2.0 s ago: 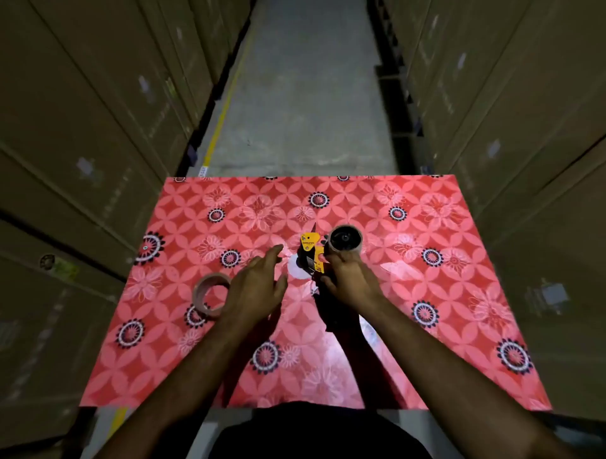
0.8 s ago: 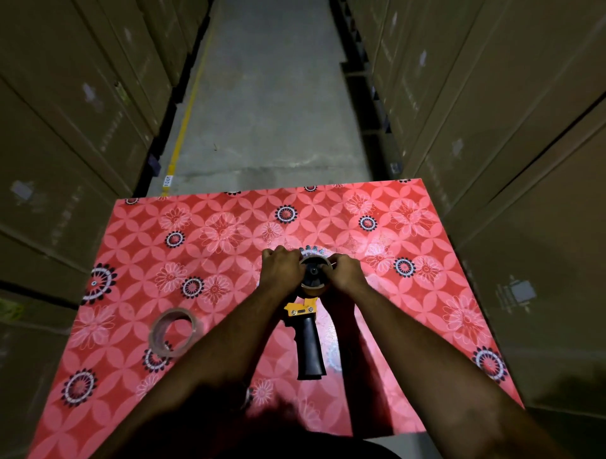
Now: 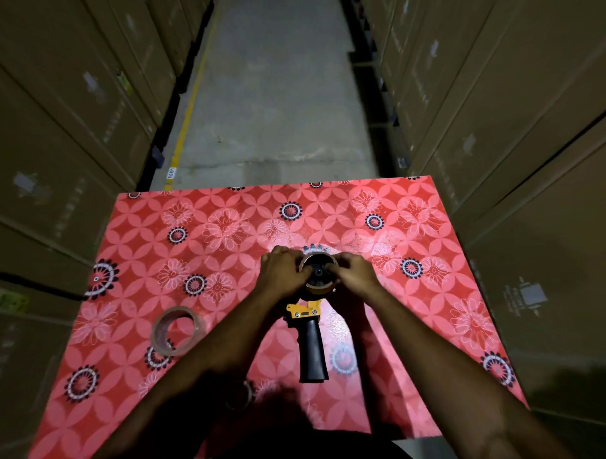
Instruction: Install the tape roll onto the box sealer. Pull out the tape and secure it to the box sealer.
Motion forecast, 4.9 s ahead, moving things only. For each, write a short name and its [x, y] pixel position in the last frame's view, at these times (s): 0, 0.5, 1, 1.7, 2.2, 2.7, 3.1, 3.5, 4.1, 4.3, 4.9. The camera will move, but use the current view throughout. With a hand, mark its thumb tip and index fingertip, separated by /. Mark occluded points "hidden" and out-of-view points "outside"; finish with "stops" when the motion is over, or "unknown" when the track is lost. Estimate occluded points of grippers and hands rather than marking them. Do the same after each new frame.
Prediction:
nearly empty tape roll: [319, 272] [319, 272] [319, 270] [323, 262] [388, 249] stops
clear packing tape roll: [177, 331] [177, 331] [177, 331] [177, 331] [177, 331] [177, 331] [177, 331] [180, 324] [249, 298] [262, 303] [277, 302]
left hand: [307, 267]/[303, 260] [309, 295]/[303, 269] [312, 293]/[305, 267] [321, 283]/[306, 252] [376, 275]/[378, 234] [365, 277]/[363, 239] [235, 326]/[238, 303] [194, 340]/[184, 351] [247, 328]/[243, 303] [261, 333]/[255, 312] [271, 329]/[272, 307]
right hand: [330, 267]/[329, 263] [315, 297]/[333, 268] [317, 296]/[329, 263] [323, 286]/[335, 249] [393, 271]/[405, 246] [390, 272]/[397, 245] [264, 320]/[261, 291] [203, 346]/[200, 315] [254, 307]/[255, 292] [260, 313]/[254, 306] [278, 312]/[273, 318]

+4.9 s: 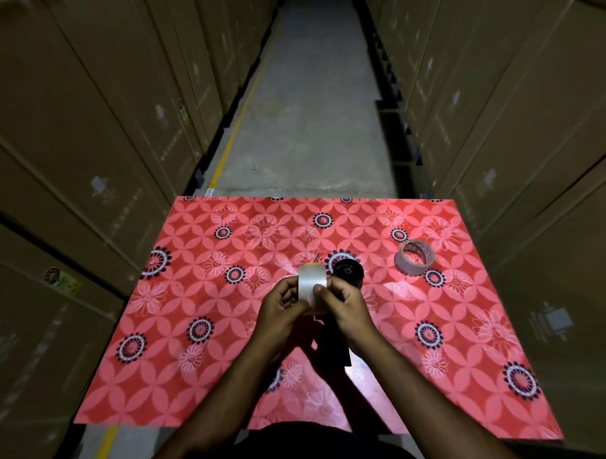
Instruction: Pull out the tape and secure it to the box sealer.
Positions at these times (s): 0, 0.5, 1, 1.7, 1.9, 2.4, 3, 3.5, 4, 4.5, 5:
clear packing tape roll: [312, 286] [315, 291] [319, 294] [308, 291] [312, 294] [316, 299] [318, 301] [320, 308] [323, 310] [319, 309] [315, 306]
left hand: [309, 302]/[311, 283] [315, 304]/[312, 285] [315, 308]/[321, 295] [293, 279]/[303, 281] [304, 296]/[298, 277] [306, 297]/[304, 294] [314, 305]/[308, 299] [303, 301]/[307, 294] [305, 299]/[306, 296] [298, 299]/[303, 297] [278, 282]/[292, 286]
right hand: [316, 288]/[312, 290] [319, 299]/[311, 291] [319, 292]/[313, 292] [310, 290]/[302, 279] [317, 290]/[307, 282] [312, 314]/[315, 296] [316, 315]/[317, 298] [315, 321]/[325, 309] [322, 319]/[328, 314] [315, 317]/[319, 306] [322, 312]/[317, 307]

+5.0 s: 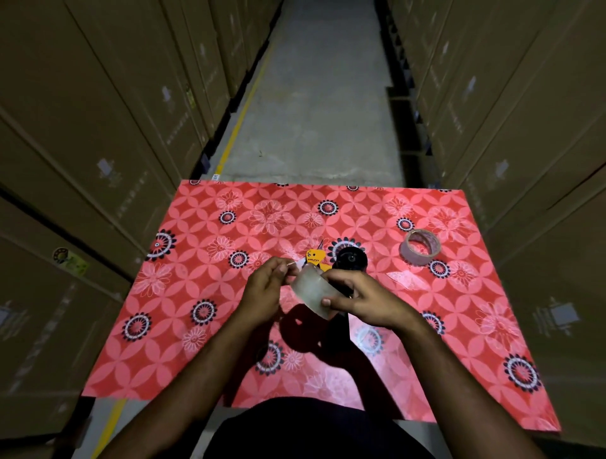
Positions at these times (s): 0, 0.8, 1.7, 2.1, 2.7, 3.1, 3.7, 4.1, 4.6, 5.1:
clear packing tape roll: [317, 292] [341, 280] [354, 246] [355, 245] [357, 247] [356, 248] [353, 250] [353, 257] stops
left hand: [280, 267]/[295, 271] [287, 261]/[292, 270] [348, 271]/[343, 231] [353, 269]/[346, 235] [347, 272]/[345, 237] [345, 271]/[344, 239] [347, 271]/[342, 244] [344, 280]/[341, 251] [335, 274]/[334, 244] [305, 287]/[312, 274]
right hand: [324, 298]/[319, 292] [340, 299]/[354, 284] [345, 270]/[363, 228] [346, 267]/[362, 228] [348, 264]/[360, 231] [348, 265]/[358, 233] [342, 266]/[350, 233] [343, 275]/[351, 240] [348, 274]/[353, 243] [332, 302]/[335, 269]

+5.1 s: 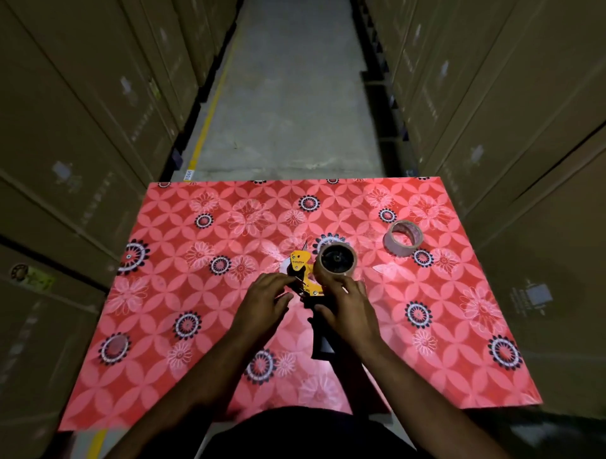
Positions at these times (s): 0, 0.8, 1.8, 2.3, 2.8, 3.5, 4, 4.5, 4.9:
clear packing tape roll: [336, 261] [336, 262] [335, 259] [327, 263] [323, 265] [324, 260] [322, 259] [322, 261] [325, 263]
left hand: [290, 293]/[296, 278] [299, 290]/[302, 295] [312, 274]/[308, 272] [307, 283]/[299, 286] [298, 301]/[293, 292] [300, 296]/[292, 303] [290, 301]/[285, 308] [290, 305]/[291, 307] [287, 308]/[290, 307]
right hand: [319, 306]/[320, 272] [327, 305]/[321, 275] [330, 299]/[323, 279] [326, 306]/[326, 293] [327, 309]/[328, 296] [333, 301]/[337, 289] [343, 308]/[341, 295] [336, 312]/[345, 269] [320, 312]/[350, 287]

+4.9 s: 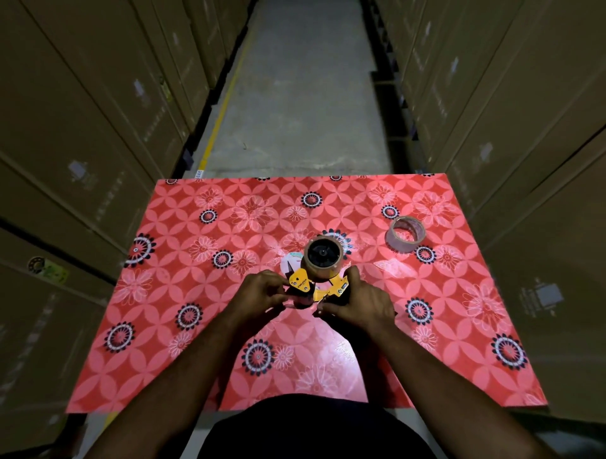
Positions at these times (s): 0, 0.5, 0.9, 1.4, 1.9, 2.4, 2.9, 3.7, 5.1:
yellow and black tape dispenser: [328, 289] [326, 284] [325, 288] [323, 289] [317, 287] [322, 282] [325, 276] [279, 274] [279, 277]
clear packing tape roll: [324, 256] [326, 253] [332, 256] [332, 257] [330, 257] [327, 237] [326, 224] [265, 231] [265, 247]
left hand: [286, 301]/[288, 301] [281, 298]/[274, 296] [249, 294]/[248, 285] [258, 307]/[263, 308] [250, 307]/[255, 306] [255, 275]/[274, 285] [272, 291]/[276, 289] [216, 285]/[213, 275] [213, 302]/[201, 277]
right hand: [317, 305]/[348, 281] [308, 289]/[345, 280] [311, 298]/[350, 294] [343, 279]/[305, 319] [324, 277]/[316, 310] [327, 270]/[336, 305] [330, 267]/[342, 295] [284, 268]/[302, 287] [289, 274]/[289, 286]

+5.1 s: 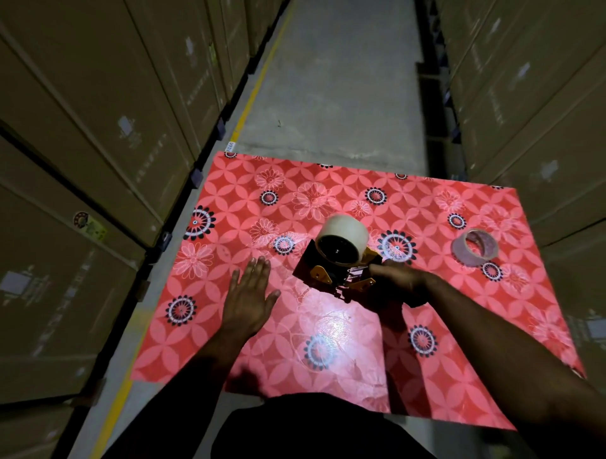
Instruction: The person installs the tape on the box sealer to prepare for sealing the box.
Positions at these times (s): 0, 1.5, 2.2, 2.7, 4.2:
yellow and black tape dispenser: [352, 275] [410, 291] [405, 292] [474, 281] [387, 267]
clear packing tape roll: [341, 242] [387, 259] [374, 268] [439, 249] [402, 241]
left hand: [276, 289]/[264, 261] [347, 303]/[339, 271] [350, 311]/[342, 286] [354, 312]/[345, 282] [344, 314]/[342, 283]
right hand: [363, 274]/[363, 286] [412, 279]/[436, 305] [405, 276]/[435, 297] [473, 263]/[507, 292] [404, 261]/[382, 294]

